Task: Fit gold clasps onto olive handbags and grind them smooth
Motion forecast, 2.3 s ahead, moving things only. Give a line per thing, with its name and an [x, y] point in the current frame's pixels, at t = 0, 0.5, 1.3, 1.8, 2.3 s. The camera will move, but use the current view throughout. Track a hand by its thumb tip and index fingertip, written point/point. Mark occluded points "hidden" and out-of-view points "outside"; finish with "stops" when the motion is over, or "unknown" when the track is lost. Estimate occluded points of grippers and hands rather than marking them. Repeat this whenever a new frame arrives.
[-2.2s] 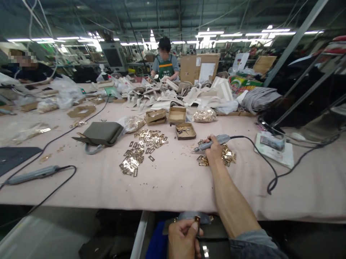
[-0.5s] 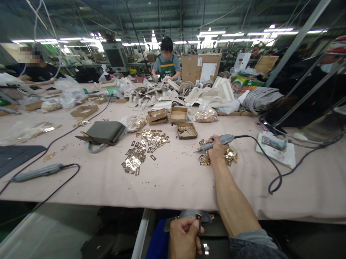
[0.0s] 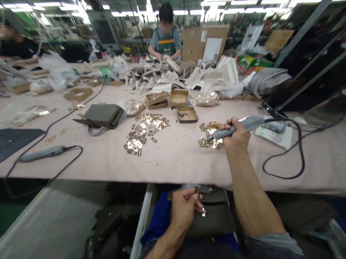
grey corded rotary tool: [237, 128] [242, 197] [226, 204] [204, 222] [268, 224]
olive handbag: [205, 212] [208, 218] [206, 221] [209, 221] [212, 221]
right hand: [233, 118]/[235, 123] [225, 184]/[230, 182] [204, 195]/[205, 191] [184, 229]/[188, 226] [236, 233]/[238, 227]

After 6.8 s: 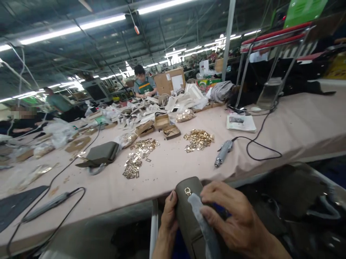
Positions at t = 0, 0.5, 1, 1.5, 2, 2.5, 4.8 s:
olive handbag: [196, 222] [207, 233] [195, 221] [199, 219] [198, 216] [196, 218] [191, 210]
right hand: [203, 214]/[201, 212] [213, 217]/[204, 192] [208, 197]/[202, 190] [208, 193]/[204, 186] [206, 193]/[204, 189] [206, 194]/[203, 191] [185, 152]/[185, 150]

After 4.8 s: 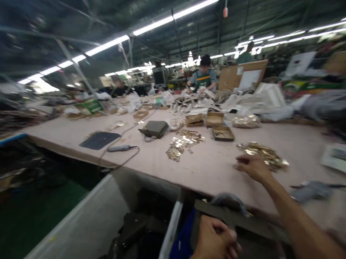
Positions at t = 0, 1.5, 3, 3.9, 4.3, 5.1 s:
olive handbag: [238, 234] [239, 243] [232, 238] [230, 241] [230, 247] [228, 253]
gold clasp: hidden [234, 182] [233, 242] [230, 231] [231, 228] [230, 226]
left hand: [238, 233]/[233, 241] [236, 237]/[233, 242] [237, 243]/[238, 244] [229, 232]/[234, 234] [229, 226]/[236, 236] [227, 220]/[233, 227]
right hand: [237, 163]/[237, 161] [237, 186]/[233, 182] [230, 231]/[227, 230] [235, 235]/[230, 239] [235, 234]/[236, 245] [234, 235]/[238, 243]

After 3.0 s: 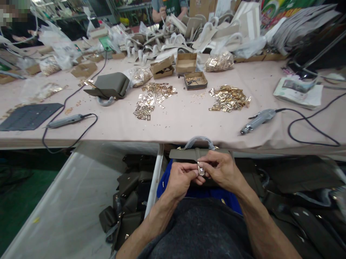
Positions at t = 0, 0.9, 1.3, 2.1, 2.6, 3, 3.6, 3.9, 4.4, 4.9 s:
olive handbag: [201, 167] [199, 170] [199, 174] [197, 178] [198, 178] [198, 179] [197, 179] [197, 179] [198, 180] [201, 180]
gold clasp: [201, 170] [199, 163] [200, 161] [200, 160] [197, 158] [197, 157] [195, 157] [197, 156] [198, 156] [199, 154]
left hand: [205, 170]/[205, 170] [198, 164]/[202, 164] [199, 160]/[204, 165] [197, 156]/[202, 159] [196, 154]/[199, 157] [195, 161]/[200, 154] [196, 159]/[194, 151] [195, 160]/[193, 151] [199, 160]/[196, 154] [200, 160]/[199, 152]
right hand: [199, 163]/[198, 163] [203, 164]/[199, 168] [203, 164]/[203, 171] [203, 164]/[206, 168] [202, 157]/[204, 167] [200, 156]/[204, 164] [199, 157]/[203, 164] [201, 157]/[202, 163] [200, 155]/[200, 162] [203, 153]/[203, 161]

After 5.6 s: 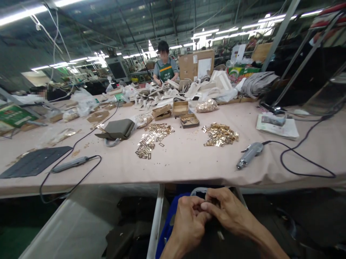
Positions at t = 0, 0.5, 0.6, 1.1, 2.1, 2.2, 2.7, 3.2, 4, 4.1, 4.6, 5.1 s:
olive handbag: [215, 234] [212, 229] [212, 231] [207, 214] hidden hidden hidden [209, 225] [212, 228] stops
gold clasp: [201, 207] [203, 195] [204, 196] [202, 192] hidden hidden hidden [197, 189] [202, 194] stops
gold clasp backing plate: [161, 145] [161, 145] [161, 145] [161, 145] hidden hidden hidden [207, 174] [201, 190] stops
left hand: [210, 211]/[212, 215] [206, 195]/[206, 194] [206, 193]/[205, 193] [203, 195]/[201, 193] unknown
right hand: [202, 201]/[210, 209] [201, 185]/[207, 196] stops

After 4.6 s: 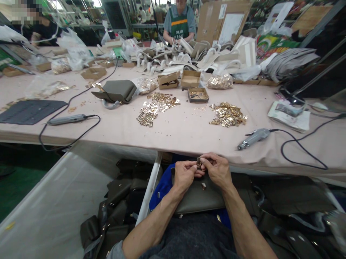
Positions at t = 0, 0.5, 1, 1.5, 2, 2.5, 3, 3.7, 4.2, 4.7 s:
olive handbag: [203, 191] [203, 191] [204, 190] [204, 192] [205, 192] [206, 192] [206, 192] [207, 194] [206, 186] [206, 183]
gold clasp backing plate: [199, 161] [199, 161] [199, 161] [200, 164] [202, 168] [203, 167] [201, 164] [203, 164] [201, 164] [200, 164]
left hand: [201, 165]/[201, 163] [201, 165]/[201, 163] [202, 163]/[203, 163] [200, 167]/[204, 165] [201, 170]/[206, 168] [203, 172]/[208, 173] [201, 169]/[205, 170] [202, 168]/[206, 166] [201, 165]/[202, 168] [199, 167]/[201, 170]
right hand: [201, 158]/[201, 159] [202, 159]/[201, 160] [201, 158]/[200, 160] [204, 163]/[198, 159] [206, 168]/[200, 164] [205, 169]/[202, 166] [206, 166]/[201, 161] [205, 165]/[201, 160] [235, 144]/[236, 142] unknown

